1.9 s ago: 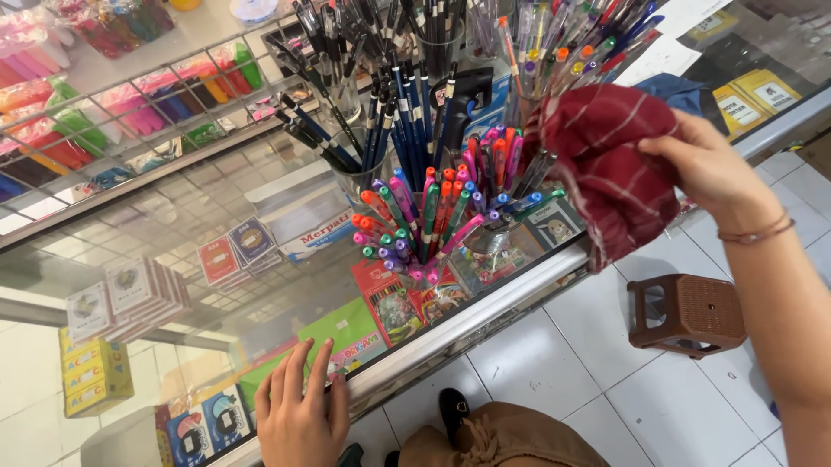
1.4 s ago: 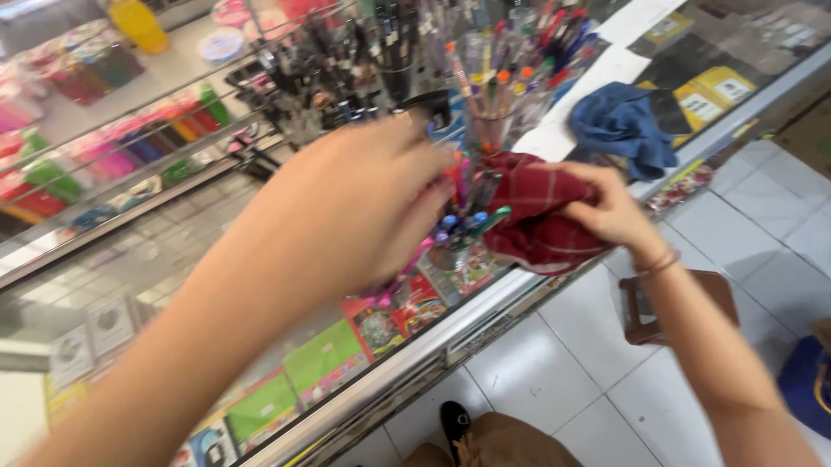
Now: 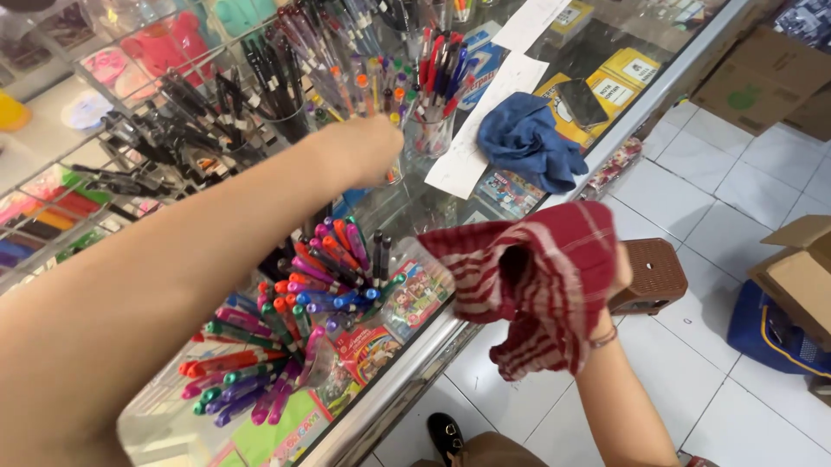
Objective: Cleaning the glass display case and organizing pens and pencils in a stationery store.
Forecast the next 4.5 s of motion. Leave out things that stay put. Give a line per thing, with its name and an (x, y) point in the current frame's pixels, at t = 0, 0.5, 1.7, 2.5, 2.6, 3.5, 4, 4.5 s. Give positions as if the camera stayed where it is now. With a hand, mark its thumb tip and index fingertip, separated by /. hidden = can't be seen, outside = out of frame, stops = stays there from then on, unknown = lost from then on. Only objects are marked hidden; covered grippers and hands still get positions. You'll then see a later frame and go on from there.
red plaid cloth: (532, 285) (584, 310) outside (76, 368) (67, 361) (66, 394) outside outside
glass of clear gel pens: (370, 110) (386, 105) stops
left hand: (374, 165)/(376, 154) (573, 441)/(559, 239) outside (79, 416)/(53, 382) (68, 404)/(45, 371) (72, 440)/(62, 403) outside outside
right hand: (551, 244)/(531, 233) (538, 299)/(565, 276) (226, 441)/(202, 407) (122, 392)/(90, 363) (110, 382)/(80, 353) (117, 413)/(77, 400) outside outside

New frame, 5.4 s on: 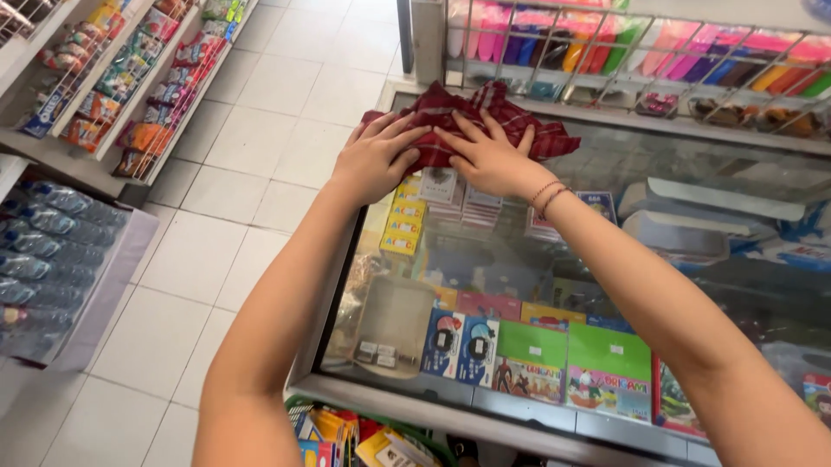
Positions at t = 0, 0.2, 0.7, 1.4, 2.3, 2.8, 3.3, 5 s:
red plaid cloth: (457, 126) (444, 187) (508, 387) (822, 450) (747, 168) (736, 168) (750, 445) outside
left hand: (416, 154)/(426, 127) (395, 222)/(405, 191) (452, 424)/(453, 375) outside/(702, 416) (674, 160)/(691, 133) (666, 171)/(675, 140) (612, 446)/(641, 399) outside
right hand: (453, 164)/(438, 132) (441, 225)/(420, 193) (499, 413)/(467, 378) outside/(710, 436) (673, 185)/(685, 148) (675, 189)/(678, 149) (670, 456)/(655, 405) outside

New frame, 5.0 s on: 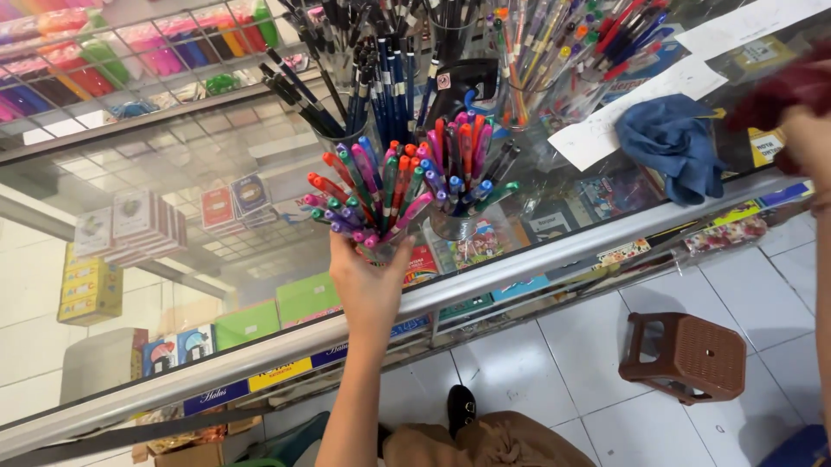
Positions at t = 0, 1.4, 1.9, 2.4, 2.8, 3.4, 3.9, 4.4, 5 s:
red plaid cloth: (779, 101) (817, 86) stops
blue cloth: (673, 143) (673, 143) (674, 144) (581, 212) (576, 214) stops
glass of pink, purple, green and orange pens: (370, 208) (757, 339) (791, 366) (795, 300) (753, 158) (725, 133) (720, 133) (697, 137) (697, 137)
glass of dark blue pencils: (396, 106) (396, 106) (396, 106) (396, 106) (396, 106) (396, 106) (383, 176) (332, 277) (607, 336)
left hand: (408, 237)/(363, 218) (643, 264)/(639, 212) (676, 187)/(685, 161) (566, 224)/(575, 186) (581, 254)/(571, 199) (398, 194)/(382, 161) (390, 233)/(375, 230) (355, 341)/(338, 334) (576, 405)/(584, 369)
right hand: (770, 131)/(787, 84) (696, 374)/(704, 310) (723, 390)/(740, 340) (709, 317)/(746, 286) (674, 176)/(710, 158) (654, 158)/(695, 144) (647, 160)/(703, 136) (691, 216)/(803, 188) (589, 421)/(604, 298)

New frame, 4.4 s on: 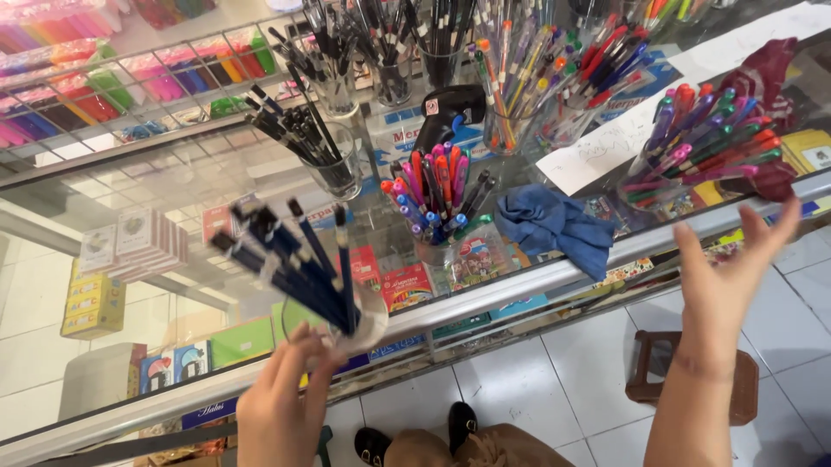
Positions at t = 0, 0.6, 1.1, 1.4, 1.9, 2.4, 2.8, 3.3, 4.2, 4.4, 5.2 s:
blue cloth: (556, 227) (556, 227) (561, 240) (614, 348) (559, 362) (432, 426) (468, 418) (402, 396) (388, 381) (391, 392) (397, 370)
glass of dark blue pencils: (312, 292) (584, 354) (667, 361) (681, 352) (633, 333) (582, 395) (560, 381) (482, 420) (446, 383) (441, 357) (518, 356)
left hand: (334, 356)/(317, 348) (551, 425)/(556, 387) (566, 249)/(544, 203) (602, 387)/(622, 309) (562, 404)/(557, 370) outside/(435, 466) (475, 455)/(470, 436) (409, 419)/(425, 380) (394, 384)/(421, 344) (394, 390)/(401, 347) (403, 377)/(421, 321)
right hand: (676, 232)/(787, 205) (566, 442)/(585, 315) (624, 424)/(627, 342) (653, 415)/(663, 328) (604, 431)/(634, 313) outside/(566, 327) (512, 459)/(556, 373) outside/(496, 380) outside/(513, 350) (404, 444)/(511, 356) (528, 436)/(555, 371)

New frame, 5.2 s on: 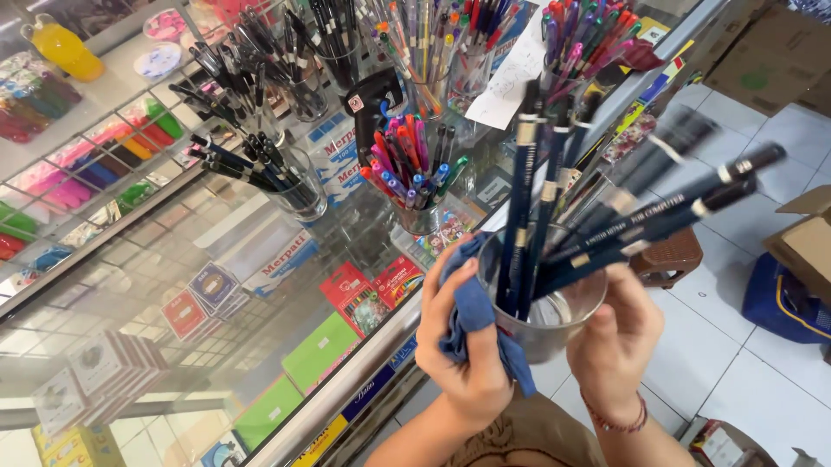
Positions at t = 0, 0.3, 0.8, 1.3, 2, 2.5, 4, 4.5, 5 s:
red plaid cloth: (639, 53) (639, 53) (639, 53) (639, 53) (639, 53) (639, 53) (619, 22) outside (772, 192)
blue cloth: (478, 315) (525, 329) (490, 303) (540, 276) (543, 243) (588, 214) (545, 126) stops
glass of dark blue pencils: (556, 259) (571, 251) (544, 274) (604, 229) (631, 221) (642, 182) outside outside (807, 167)
left hand: (490, 314)/(476, 262) (519, 328)/(506, 282) (486, 291)/(467, 248) (532, 285)/(527, 253) (536, 236)/(539, 236) (573, 251)/(558, 209) (613, 40)/(609, 36) (827, 220)/(814, 116) (735, 284)/(709, 232)
right hand: (604, 309)/(582, 262) (576, 336)/(564, 239) (628, 306)/(583, 237) (612, 293)/(607, 213) (573, 267)/(592, 207) (614, 242)/(610, 177) (810, 251)/outside outside/(797, 267) (823, 280)/(722, 225)

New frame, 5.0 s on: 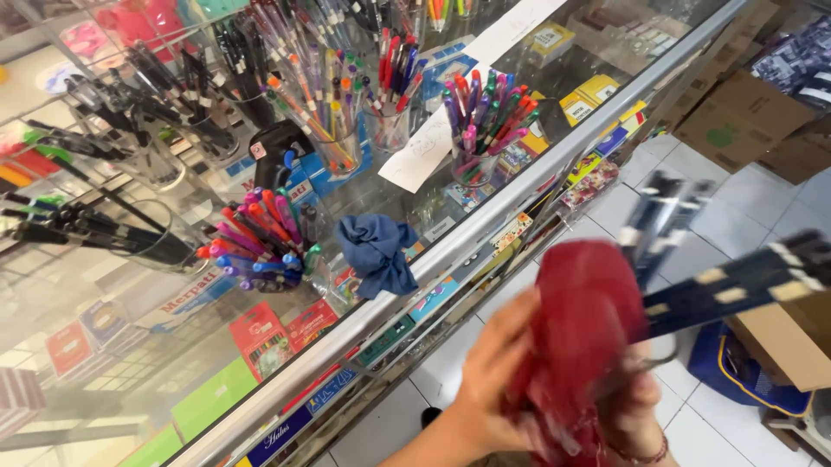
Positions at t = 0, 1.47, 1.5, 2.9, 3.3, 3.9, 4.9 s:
red plaid cloth: (582, 344) (375, 361) (378, 361) (402, 283) (422, 345) (194, 322) (3, 429)
glass of dark blue pencils: (662, 292) (446, 302) (445, 301) (484, 278) (481, 276) (439, 258) outside
left hand: (565, 418)/(545, 359) outside/(435, 432) outside/(435, 432) (428, 332)/(423, 324) (435, 332)/(429, 321) (227, 344)/(164, 303) outside
right hand: (650, 429)/(588, 333) (486, 358)/(464, 265) (484, 348)/(461, 268) (479, 361)/(454, 284) (443, 362)/(445, 253) (431, 331)/(411, 269) outside

